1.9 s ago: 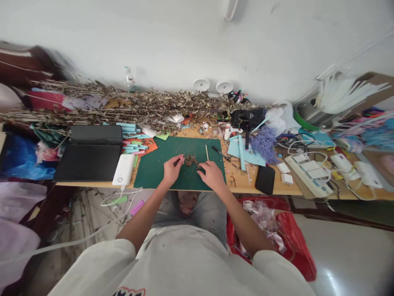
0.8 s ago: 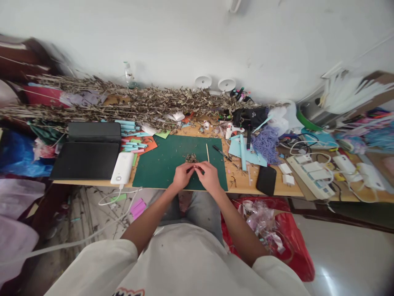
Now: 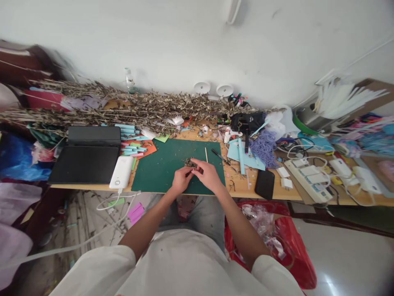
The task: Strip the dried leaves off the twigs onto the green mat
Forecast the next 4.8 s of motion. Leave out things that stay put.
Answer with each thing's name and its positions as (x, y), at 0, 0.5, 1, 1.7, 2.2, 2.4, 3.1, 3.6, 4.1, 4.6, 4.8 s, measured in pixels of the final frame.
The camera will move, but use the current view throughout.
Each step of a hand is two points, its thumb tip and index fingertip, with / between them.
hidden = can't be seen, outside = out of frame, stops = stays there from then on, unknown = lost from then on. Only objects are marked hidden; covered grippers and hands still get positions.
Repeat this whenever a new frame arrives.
small pink paper piece: hidden hidden hidden (194, 169) (178, 162) (186, 163) (192, 167) stops
left hand: (195, 172)/(197, 170) (195, 172)/(197, 169) (196, 172)/(197, 170) (195, 172)/(197, 170) (181, 165)/(181, 162) (188, 166)/(189, 164) (194, 170)/(196, 168) stops
right hand: (193, 171)/(191, 161) (194, 169)/(192, 171) (196, 170)/(192, 169) (196, 167)/(194, 168) (189, 164)/(185, 163) (199, 159)/(197, 158) (196, 168)/(194, 167) (195, 167)/(193, 165) (195, 168)/(192, 166) (198, 169)/(193, 170) (198, 169)/(193, 171)

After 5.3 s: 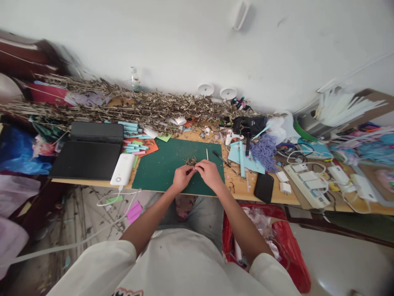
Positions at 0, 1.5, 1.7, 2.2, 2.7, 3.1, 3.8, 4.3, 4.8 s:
thin wooden stick: (207, 155) (211, 163) (216, 161) (214, 157) (206, 161) (206, 161) (205, 161) (203, 161) (202, 159)
right hand: (196, 167)/(194, 169) (211, 160)/(210, 159) (218, 158)/(217, 158) (215, 153)/(216, 154) (204, 163)/(201, 163) (206, 163)/(204, 162) (206, 162)/(204, 161) (204, 163)/(201, 162) (202, 161)/(200, 161)

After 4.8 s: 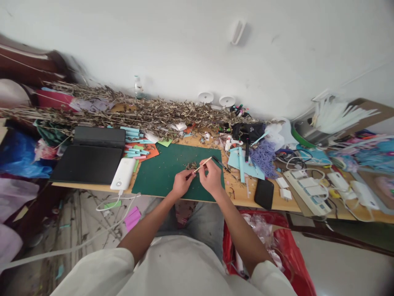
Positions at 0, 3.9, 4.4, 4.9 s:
thin wooden stick: (203, 164) hidden (213, 161) (203, 157)
small pink paper piece: (193, 173) hidden (184, 166) (182, 168)
left hand: (195, 174)/(196, 172) (194, 174)/(195, 177) (187, 167)/(188, 166) (184, 169)/(185, 166)

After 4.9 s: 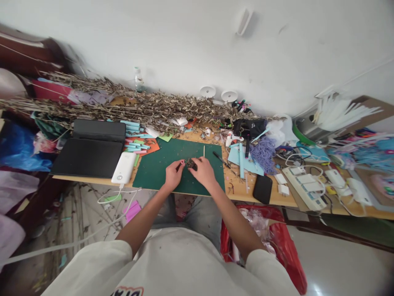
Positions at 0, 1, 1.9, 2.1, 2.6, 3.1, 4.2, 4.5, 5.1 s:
small pink paper piece: (182, 163) (191, 165) hidden hidden (191, 165) hidden hidden (192, 166) (192, 166)
left hand: (184, 164)/(185, 161) (193, 166)/(195, 164) stops

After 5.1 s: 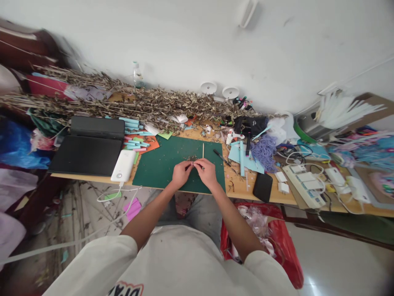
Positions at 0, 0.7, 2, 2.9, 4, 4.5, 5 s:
thin wooden stick: (203, 151) (203, 159) (205, 153) (204, 154) (202, 153) (209, 156) (201, 154)
right hand: (196, 164)/(193, 165) (204, 157)/(205, 157) (202, 155)/(199, 157) (200, 158)/(196, 159) (201, 156)/(198, 158) (207, 158)/(203, 159) (199, 157)/(196, 158)

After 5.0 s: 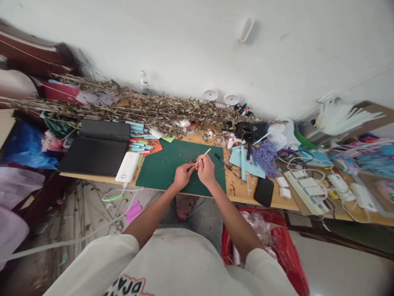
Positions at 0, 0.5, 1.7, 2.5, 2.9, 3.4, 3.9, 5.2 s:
right hand: (201, 160)/(197, 161) (199, 159)/(195, 161) (206, 156)/(202, 157) (202, 162)/(199, 162) (198, 164)/(194, 164) (195, 166)/(192, 165) stops

